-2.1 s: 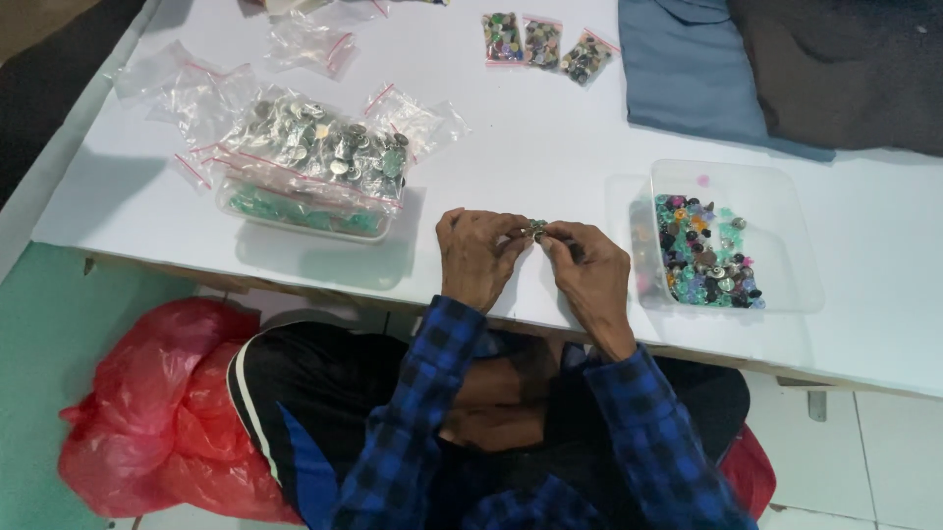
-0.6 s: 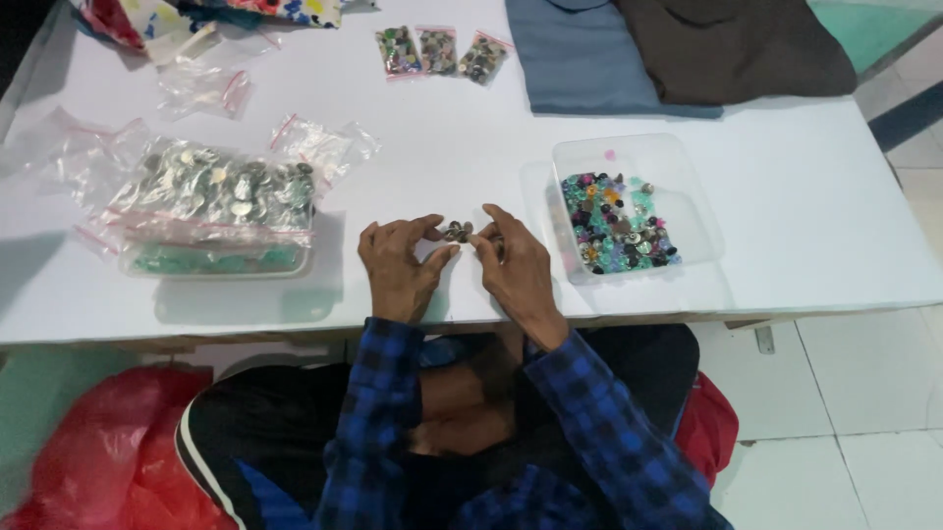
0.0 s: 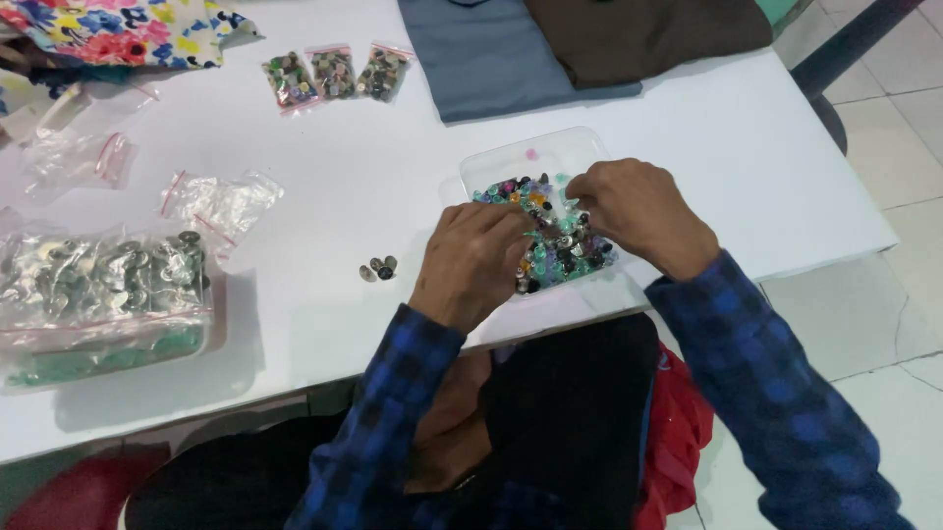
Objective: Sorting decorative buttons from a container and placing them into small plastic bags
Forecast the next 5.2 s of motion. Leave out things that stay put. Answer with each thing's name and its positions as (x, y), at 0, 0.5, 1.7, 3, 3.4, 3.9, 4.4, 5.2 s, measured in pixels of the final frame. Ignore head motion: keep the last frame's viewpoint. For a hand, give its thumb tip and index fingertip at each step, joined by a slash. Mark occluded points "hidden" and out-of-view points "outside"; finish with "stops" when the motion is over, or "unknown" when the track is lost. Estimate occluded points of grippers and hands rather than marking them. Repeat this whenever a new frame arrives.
left hand: (532, 241)/(533, 226) (522, 203)/(538, 183) (538, 210)/(542, 178) (532, 203)/(538, 198) (529, 198)/(531, 196) (529, 197)/(532, 193) (534, 190)/(537, 184) (528, 187)/(532, 185)
right hand: (585, 202)/(574, 198) (576, 194)/(575, 201) (556, 204)/(535, 201) (560, 207)/(547, 205) (552, 211)/(541, 198) (555, 198)/(538, 197) (559, 229)/(536, 234) (571, 217)/(558, 220)

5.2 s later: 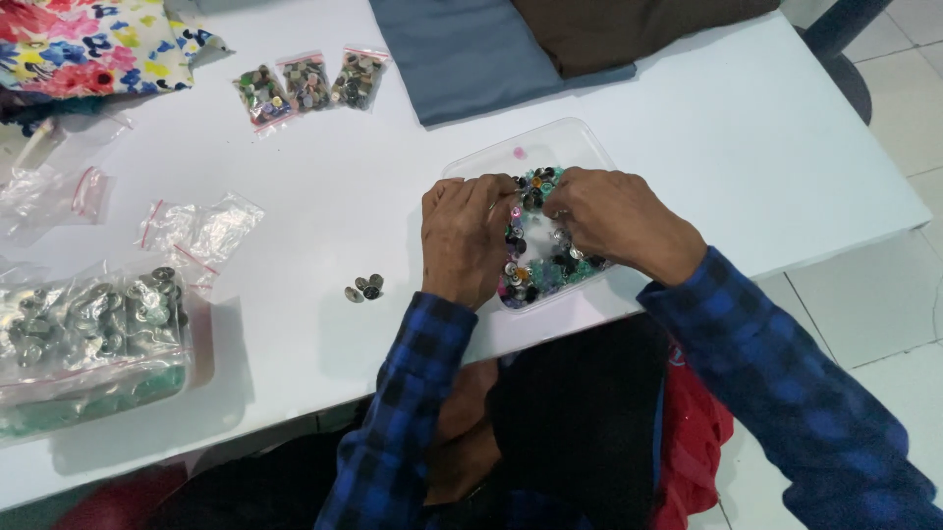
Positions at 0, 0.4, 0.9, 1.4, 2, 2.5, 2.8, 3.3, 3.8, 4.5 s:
gray metallic button: hidden hidden hidden hidden hidden hidden hidden hidden (479, 204) (361, 306)
left hand: (512, 196)/(515, 194) (505, 192)/(504, 186) (515, 200)/(517, 197) (517, 200)/(515, 201) (518, 198)/(520, 196) (518, 200)/(517, 197) (516, 200)/(517, 197) (523, 223)/(517, 194) (467, 222)/(469, 225) (346, 311)/(344, 311)
right hand: (563, 221)/(551, 224) (545, 223)/(532, 230) (563, 265)/(536, 285) (536, 268)/(533, 276) (536, 260)/(532, 270) (538, 253)/(537, 254) (538, 250)/(548, 252) (536, 236)/(538, 237) (497, 206)/(479, 196) (373, 306)/(362, 302)

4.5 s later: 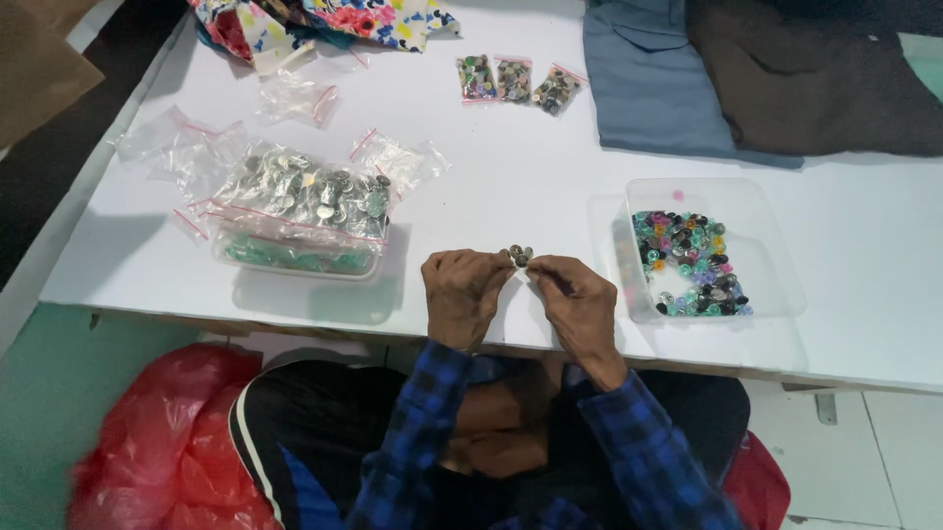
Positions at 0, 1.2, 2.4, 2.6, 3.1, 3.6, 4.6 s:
left hand: (510, 268)/(508, 268) (509, 275)/(504, 255) (670, 257)/(675, 239) (671, 245)/(676, 234) (660, 225)/(673, 214) (661, 227)/(674, 218) (665, 249)/(675, 243)
right hand: (536, 272)/(533, 264) (532, 274)/(536, 254) (709, 247)/(707, 236) (669, 255)/(655, 247) (708, 247)/(689, 240) (661, 284)/(659, 282) (716, 227)/(700, 216)

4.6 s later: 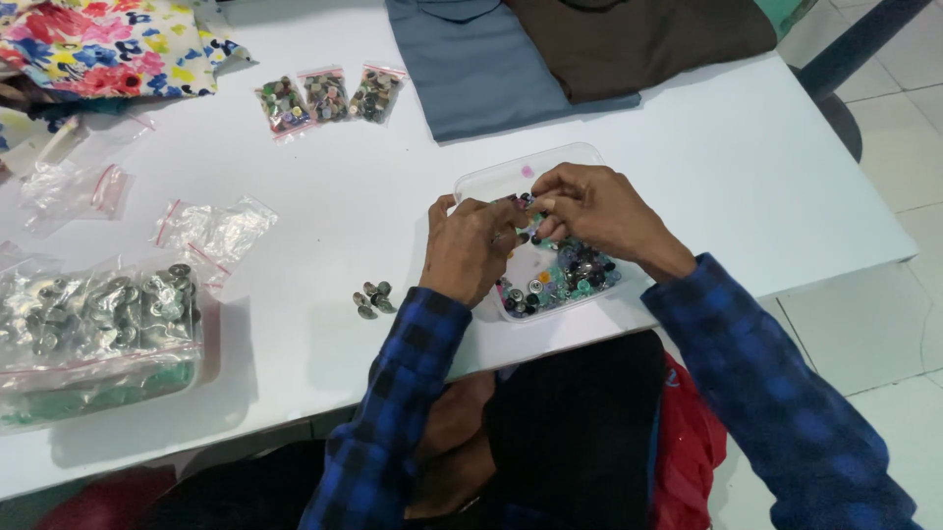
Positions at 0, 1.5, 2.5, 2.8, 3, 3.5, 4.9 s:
left hand: (512, 237)/(519, 229) (511, 227)/(522, 220) (497, 225)/(517, 209) (493, 227)/(514, 210) (496, 231)/(515, 211) (496, 235)/(514, 211) (522, 234)/(521, 212)
right hand: (544, 206)/(529, 196) (580, 245)/(556, 254) (543, 242)/(520, 225) (591, 247)/(559, 250) (570, 288)/(536, 308) (587, 223)/(561, 205) (535, 230)/(522, 214)

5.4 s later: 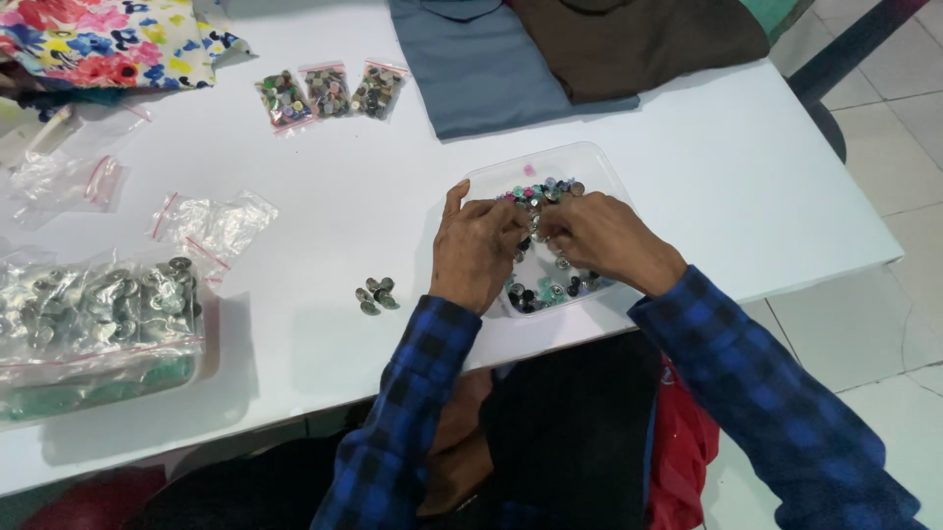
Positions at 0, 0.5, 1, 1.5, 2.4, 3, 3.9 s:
ornate silver button: hidden hidden hidden (523, 200) (379, 315) (377, 313) (384, 308)
left hand: (521, 230)/(523, 224) (520, 230)/(518, 225) (522, 231)/(518, 225) (517, 210)/(515, 210) (361, 324)/(358, 318) (363, 326)/(357, 314) (367, 325)/(351, 303)
right hand: (557, 239)/(549, 236) (563, 232)/(550, 229) (552, 230)/(543, 222) (534, 210)/(518, 199) (386, 319)/(371, 316) (379, 319)/(375, 306) (379, 311)/(381, 276)

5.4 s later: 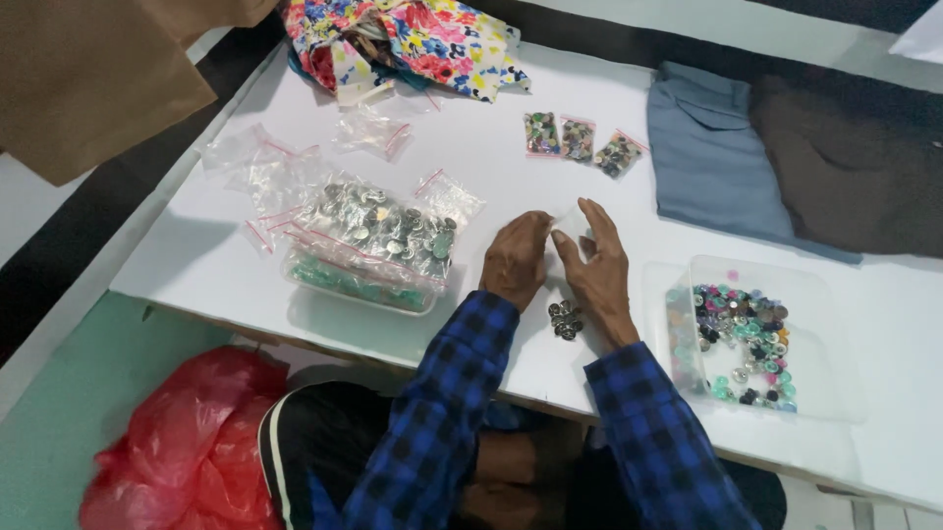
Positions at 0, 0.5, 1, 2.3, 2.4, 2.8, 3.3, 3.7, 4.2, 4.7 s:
small clear zip bag with red strip: (569, 224) (552, 221) (550, 217) (563, 245) (564, 245) (566, 279) (562, 293) (536, 303) stops
left hand: (548, 231)/(551, 227) (527, 192)/(537, 195) (558, 210)/(535, 202) (548, 244)/(550, 236) (547, 250)/(553, 244) (554, 290)/(555, 281) (546, 286)/(543, 286) (524, 289)/(524, 282) (528, 293)/(527, 284) (537, 300)/(535, 290)
right hand: (556, 233)/(580, 202) (574, 228)/(581, 226) (574, 230)/(575, 221) (587, 260)/(586, 239) (588, 267)/(568, 255) (595, 293)/(582, 287) (582, 298)/(588, 260) (589, 325)/(574, 313) (596, 317)/(591, 304) (571, 292)/(554, 277)

